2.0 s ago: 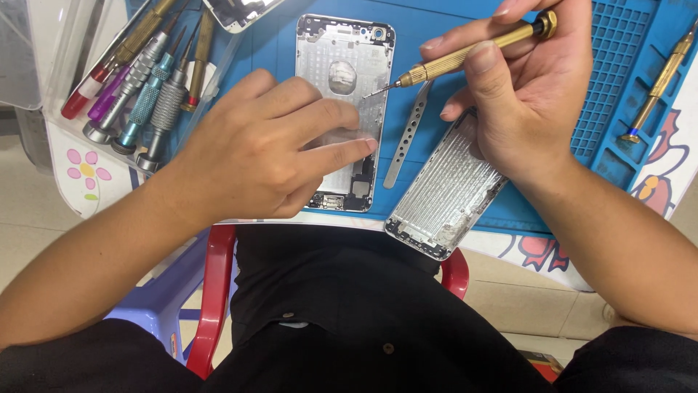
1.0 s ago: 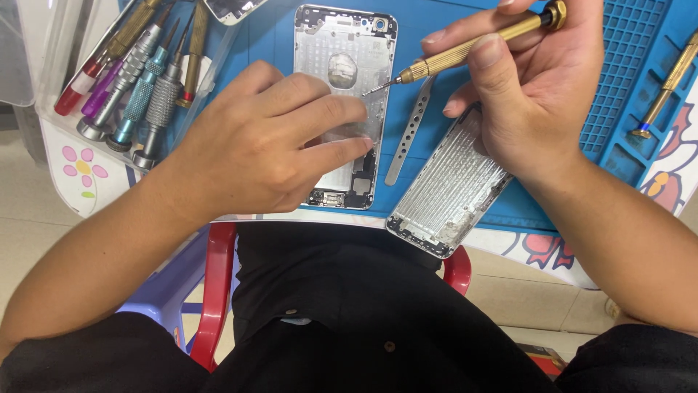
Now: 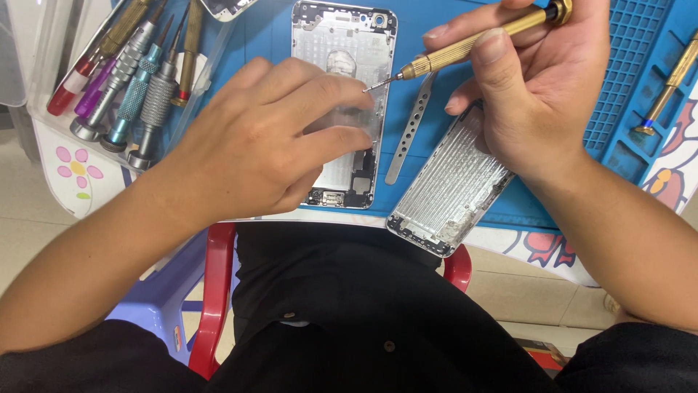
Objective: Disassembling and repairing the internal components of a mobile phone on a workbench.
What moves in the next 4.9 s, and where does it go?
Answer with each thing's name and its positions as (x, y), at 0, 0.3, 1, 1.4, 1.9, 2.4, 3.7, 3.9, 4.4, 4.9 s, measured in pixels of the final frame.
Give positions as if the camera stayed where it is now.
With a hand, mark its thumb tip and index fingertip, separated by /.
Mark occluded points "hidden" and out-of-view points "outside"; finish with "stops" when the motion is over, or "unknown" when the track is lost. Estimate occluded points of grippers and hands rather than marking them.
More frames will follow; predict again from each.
gold precision screwdriver: (478, 43) (482, 46) (485, 13) (485, 26) (437, 150) (289, 161) (326, 122) (323, 124) (302, 184) (380, 245)
left hand: (331, 144)/(360, 143) (336, 149)/(360, 147) (334, 141)/(359, 137) (335, 140)/(335, 125) (379, 178)/(381, 141) (279, 136)/(305, 126) (321, 127)/(333, 118) (317, 130)/(329, 120) (293, 176)/(309, 165) (367, 244)/(358, 226)
right hand: (491, 48)/(518, 3) (491, 46)/(521, 2) (520, 5)/(483, 19) (521, 34)/(523, 5) (465, 137)/(495, 125) (416, 142)/(420, 115) (427, 125)/(397, 114) (436, 105)/(397, 97) (395, 241)/(393, 199) (385, 259)/(402, 236)

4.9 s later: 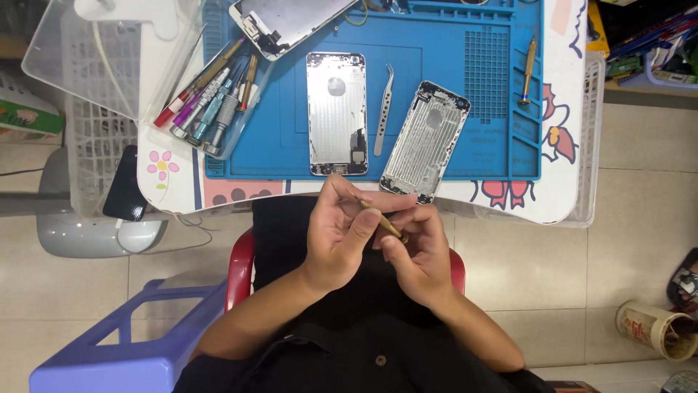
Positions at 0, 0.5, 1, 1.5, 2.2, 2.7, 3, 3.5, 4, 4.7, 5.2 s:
gold precision screwdriver: (380, 219) (445, 227) (441, 251) (439, 254) (441, 251) (438, 244) (435, 241) (431, 238) (439, 242) (454, 52) (450, 33)
left hand: (368, 206)/(360, 199) (423, 258)/(404, 222) (398, 269)/(382, 242) (397, 272)/(381, 256) (396, 268)/(380, 252) (388, 262)/(369, 238) (391, 254)/(373, 241) (388, 249)/(373, 241) (371, 257)/(352, 191) (369, 137)/(364, 118) (371, 128)/(362, 126)
right hand: (385, 238)/(397, 219) (486, 235)/(462, 224) (488, 252)/(460, 242) (485, 254)/(455, 246) (484, 255)/(456, 247) (481, 244)/(453, 238) (478, 240)/(449, 238) (470, 235)/(445, 234) (477, 239)/(456, 234) (481, 39)/(467, 56) (481, 16)/(460, 32)

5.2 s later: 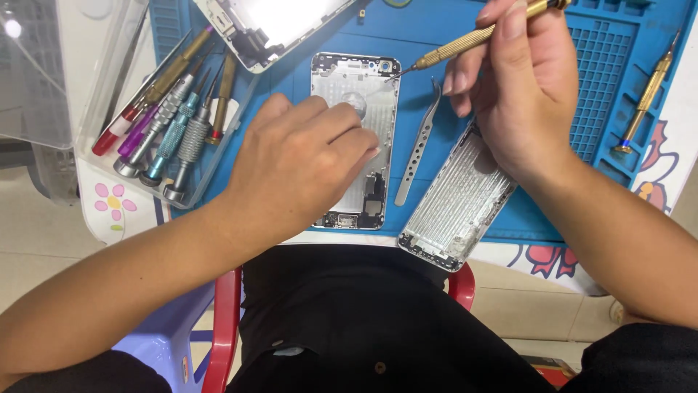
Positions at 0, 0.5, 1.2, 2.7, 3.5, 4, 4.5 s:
gold precision screwdriver: (478, 37) (472, 40) (466, 48) (459, 116) (451, 123) (455, 111) (459, 114)
left hand: (371, 150)/(361, 148) (386, 146)/(377, 138) (339, 156)/(362, 135) (350, 159)/(368, 136) (361, 157)/(372, 138) (359, 164)/(375, 136) (369, 172)/(373, 130)
right hand: (522, 20)/(491, 36) (521, 28)/(491, 41) (524, 37)/(490, 63) (452, 135)/(449, 114) (440, 138)/(441, 118) (447, 127)/(445, 106) (468, 126)/(455, 104)

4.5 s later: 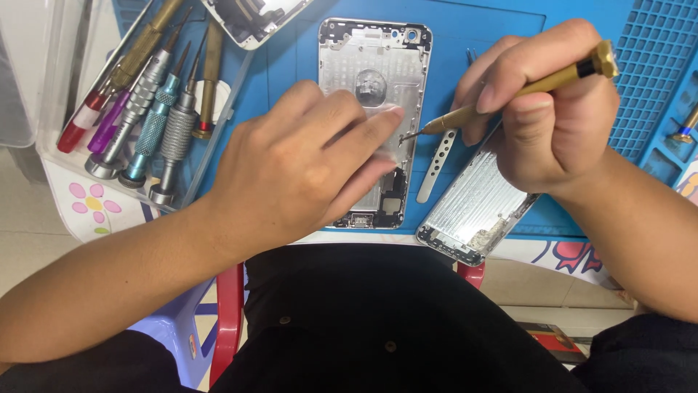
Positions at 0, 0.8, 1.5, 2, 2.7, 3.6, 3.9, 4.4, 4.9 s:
gold precision screwdriver: (510, 96) (512, 98) (506, 97) (505, 88) (489, 96) (494, 92) (490, 89) (494, 77) (485, 74)
left hand: (388, 162)/(398, 112) (406, 177)/(395, 147) (401, 167)/(387, 156) (385, 151)/(379, 143) (397, 165)/(380, 158) (395, 160)/(382, 156) (387, 161)/(382, 140) (365, 153)/(367, 143) (380, 145)/(377, 139)
right hand: (524, 113)/(503, 82) (536, 109)/(505, 85) (531, 104)/(499, 85) (531, 83)/(503, 71) (510, 92)/(495, 76) (512, 89)/(493, 78) (511, 87)/(490, 78) (531, 63)/(499, 64) (539, 58)/(494, 66)

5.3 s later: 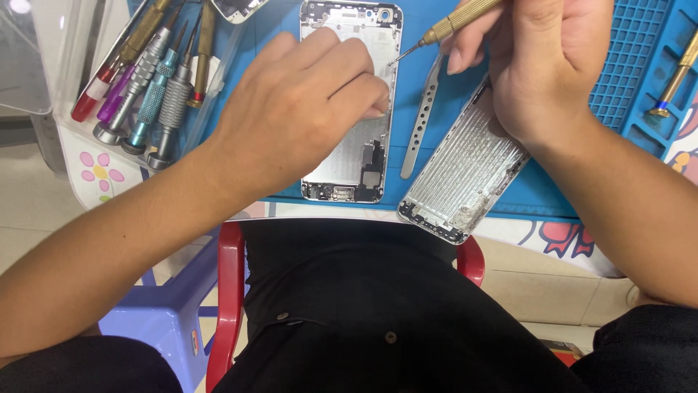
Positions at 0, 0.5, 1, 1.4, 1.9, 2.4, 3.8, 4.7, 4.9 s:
gold precision screwdriver: (471, 12) (476, 7) outside outside outside (586, 9) (501, 79) (478, 84) (476, 86)
left hand: (376, 107)/(363, 106) (384, 109)/(376, 99) (371, 120)/(371, 115) (372, 96)/(388, 77) (366, 91)/(374, 64) (364, 119)/(361, 95) (365, 99)/(382, 74) (365, 99)/(382, 57) (365, 100)/(383, 58)
right hand: (534, 0)/(482, 24) outside/(486, 26) outside/(492, 23) outside/(495, 11) outside (661, 2)/outside (526, 105)/(502, 52) (487, 113)/(476, 63) (482, 113)/(472, 66)

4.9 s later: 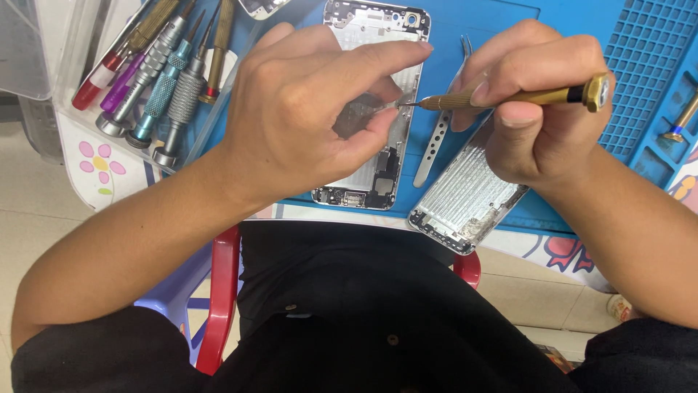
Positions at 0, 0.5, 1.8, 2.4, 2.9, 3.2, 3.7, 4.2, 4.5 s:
gold precision screwdriver: (506, 98) (499, 98) (504, 92) (528, 45) (526, 55) (531, 54) (527, 57) stops
left hand: (386, 104)/(412, 64) (385, 103)/(412, 66) (384, 108)/(412, 76) (411, 127)/(403, 97) (402, 118)/(390, 118) (401, 119)/(390, 118) (404, 115)/(395, 113) stops
right hand: (512, 127)/(502, 77) (497, 126)/(490, 79) (496, 118)/(495, 79) (567, 37)/(529, 37) (565, 47)/(529, 39) (572, 47)/(531, 41) (559, 56)/(524, 43) (561, 57)/(521, 47) (559, 54)/(519, 45)

